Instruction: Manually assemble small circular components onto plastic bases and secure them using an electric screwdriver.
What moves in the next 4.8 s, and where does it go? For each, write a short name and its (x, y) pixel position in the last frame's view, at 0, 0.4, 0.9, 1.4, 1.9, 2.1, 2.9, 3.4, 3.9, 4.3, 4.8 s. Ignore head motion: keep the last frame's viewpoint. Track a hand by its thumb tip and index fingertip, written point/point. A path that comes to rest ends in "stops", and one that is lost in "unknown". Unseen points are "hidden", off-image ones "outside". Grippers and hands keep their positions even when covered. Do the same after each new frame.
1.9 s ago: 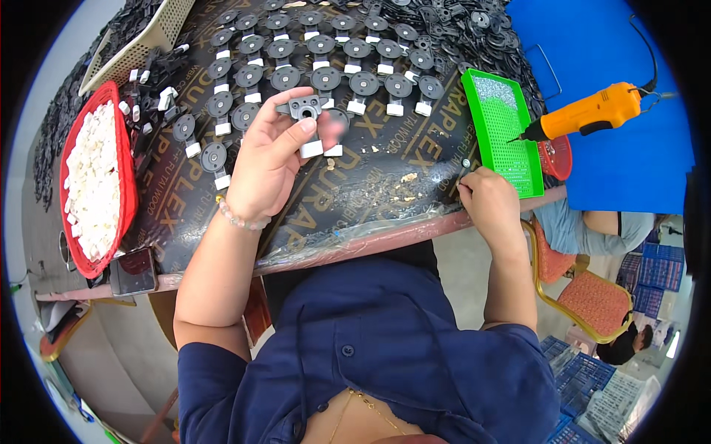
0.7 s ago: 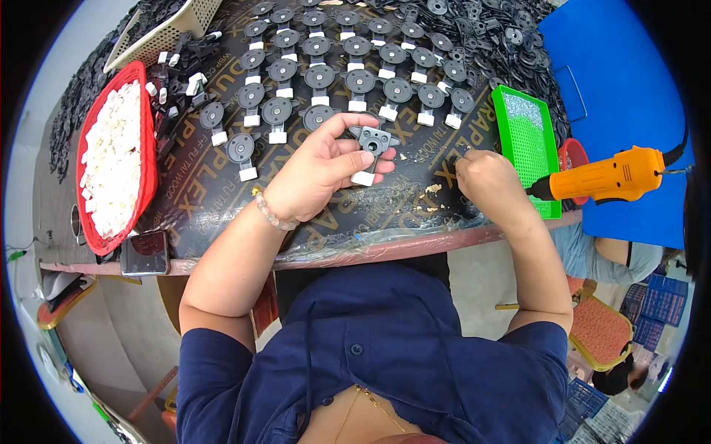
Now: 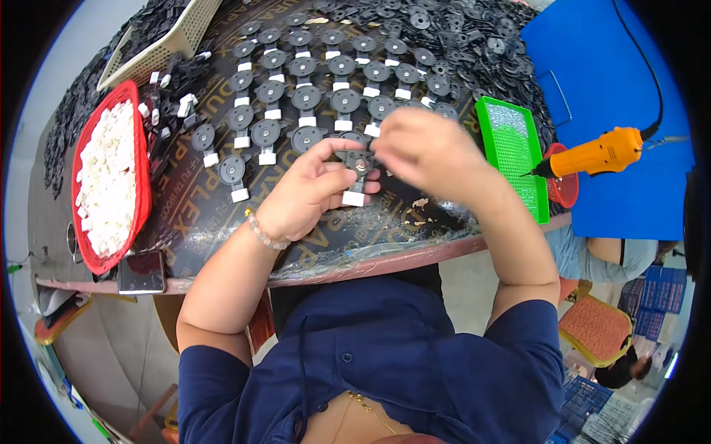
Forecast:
black plastic base with white cap: (358, 174) (339, 166) (352, 162) (352, 151) (347, 144) (345, 141) (357, 166) (373, 166) (401, 160) (395, 159) (389, 159)
black plastic disc: hidden hidden (441, 87) (373, 136) (378, 132) (380, 131) (360, 146) (375, 148) (392, 148) stops
small metal bearing: (361, 164) (356, 160) (349, 154) (345, 141) (337, 135) (334, 131) hidden hidden hidden hidden hidden
black plastic base with white cap: hidden hidden hidden hidden hidden hidden hidden hidden hidden (193, 101) (210, 46)
left hand: (353, 172)/(362, 148) (341, 158)/(349, 141) (337, 150)/(352, 131) (330, 141)/(346, 122) (322, 134)/(339, 118) (317, 131)/(334, 114) (334, 147)/(350, 125) (342, 154)/(355, 129) (333, 160)/(337, 127) (324, 183)/(329, 156) (270, 135)/(264, 105)
right hand: (392, 148)/(391, 141) (477, 97)/(485, 88) (441, 107)/(433, 72) (376, 145)/(360, 121) (382, 144)/(366, 128) (382, 146)/(369, 137) (360, 172)/(361, 131) (381, 169)/(377, 127) (385, 142)/(381, 101) (194, 112)/(204, 87) (223, 66)/(214, 35)

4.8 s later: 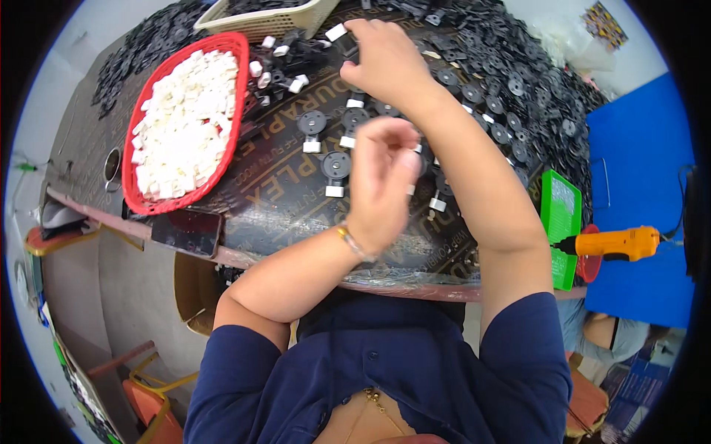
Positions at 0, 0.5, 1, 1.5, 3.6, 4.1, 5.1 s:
black plastic base with white cap: (345, 41) (426, 159) (439, 187) (440, 192) (440, 190) (442, 190) (451, 222)
black plastic disc: hidden hidden hidden hidden (464, 245) (465, 242) (459, 205)
small metal bearing: hidden hidden hidden (516, 228) (444, 183) (446, 183) hidden
left hand: (410, 155)/(409, 125) (423, 156)/(435, 143) (441, 182)/(448, 165) (441, 187)/(451, 171) (436, 174)/(448, 165) (436, 175)/(449, 163) (443, 194)/(462, 188)
right hand: (352, 65)/(352, 33) (517, 208)/(519, 196) (522, 241)/(522, 238) (518, 232)/(520, 228) (478, 229)/(480, 227) (466, 256)/(472, 229) (465, 226)/(466, 189)

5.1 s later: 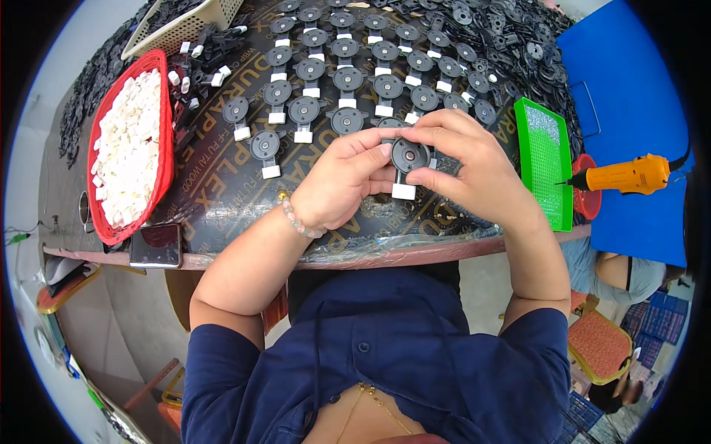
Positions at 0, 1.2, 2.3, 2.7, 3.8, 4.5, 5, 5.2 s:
black plastic base with white cap: (405, 175) (473, 160) stops
black plastic disc: (410, 154) (477, 146) stops
black plastic base with white cap: hidden hidden (362, 51) (386, 106) (385, 121) (379, 128) stops
small metal bearing: hidden hidden (463, 59) (417, 102) (399, 112) (391, 116) hidden hidden
left hand: (386, 146)/(411, 134) (365, 199)/(377, 165) (368, 66)/(359, 32) (394, 122)/(387, 78) (394, 131)/(391, 94) (394, 115)/(380, 96) (396, 118)/(396, 98) (395, 118)/(395, 98)
right hand: (418, 177)/(408, 134) (494, 182)/(494, 179) (466, 65)/(466, 60) (429, 103)/(425, 102) (515, 71)/(511, 68) (512, 83)/(508, 80) (513, 89)/(510, 81) (509, 92)/(509, 81)

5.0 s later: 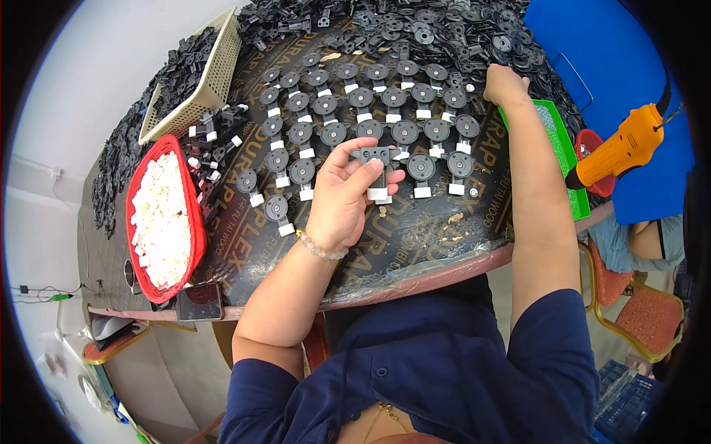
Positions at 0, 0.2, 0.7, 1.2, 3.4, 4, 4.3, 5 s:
black plastic base with white cap: (374, 171) (374, 172) (372, 170) (376, 161) (491, 158) (490, 167) stops
left hand: (376, 161)/(375, 142) (376, 161)/(375, 142) (374, 160)/(372, 141) (361, 150)/(371, 134) (369, 157)/(381, 136) (361, 154)/(373, 135) unknown
right hand: (495, 90)/(492, 82) (493, 95)/(491, 83) (495, 94)/(498, 86) (410, 121)/(401, 107) (498, 159)/(497, 132) (481, 108)/(475, 83) (481, 93)/(471, 70) (472, 66)/(475, 60)

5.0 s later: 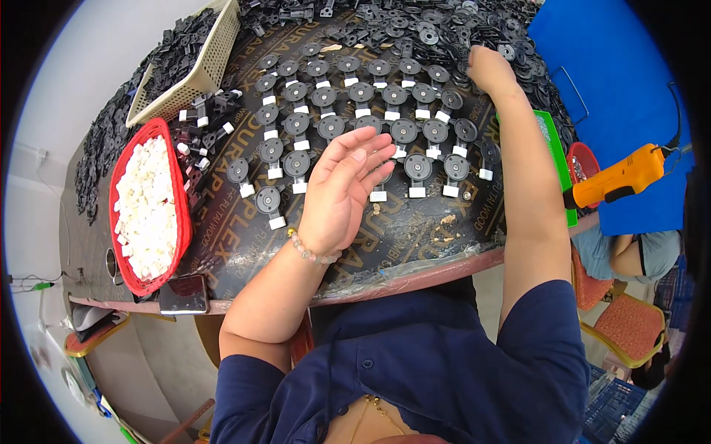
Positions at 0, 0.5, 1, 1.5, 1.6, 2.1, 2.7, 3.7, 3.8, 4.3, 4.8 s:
black plastic base: hidden hidden (299, 16) (269, 26) (272, 60) (296, 124) (311, 116) (373, 134) (373, 135) (387, 127) hidden
right hand: (472, 70)/(475, 63) (447, 92)/(450, 79) (305, 24)/(306, 8) (286, 36)/(275, 28) (290, 63)/(269, 61) (371, 34)/(372, 25) (356, 20)/(343, 4) (380, 148)/(389, 111) (379, 151)/(389, 112) (399, 129)/(392, 114) (161, 185)/(150, 166)

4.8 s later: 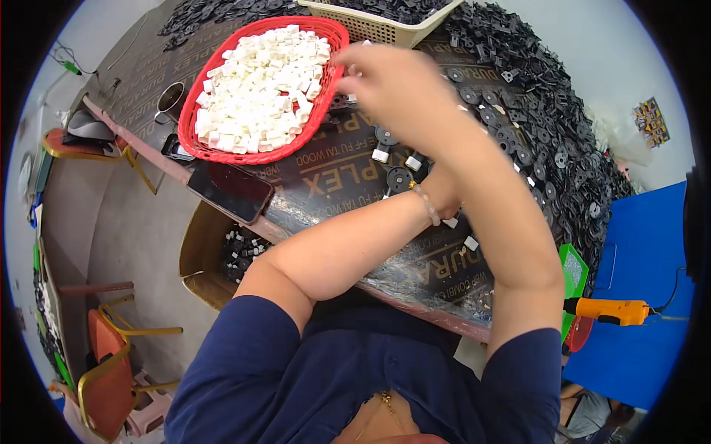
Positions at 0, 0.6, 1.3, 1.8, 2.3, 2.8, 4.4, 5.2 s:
black plastic base: hidden hidden (498, 198) (518, 233) (500, 221) (499, 251) (468, 280) (444, 271)
small white plastic cap: hidden (377, 89) (509, 225) (502, 253) (493, 244) (486, 269) (455, 300) (438, 288)
left hand: (490, 156)/(493, 145) (481, 144)/(489, 139) (510, 215)/(501, 181) (516, 233)/(520, 210) (506, 231)/(504, 205) (498, 261)/(509, 237) (477, 279)/(480, 266) (443, 275)/(454, 251)
right hand: (353, 86)/(351, 60) (386, 95)/(375, 77) (511, 227)/(513, 222) (490, 260)/(531, 214) (524, 288)/(528, 280) (515, 285)/(519, 285) (596, 291)/(596, 290) (577, 361)/(586, 363)

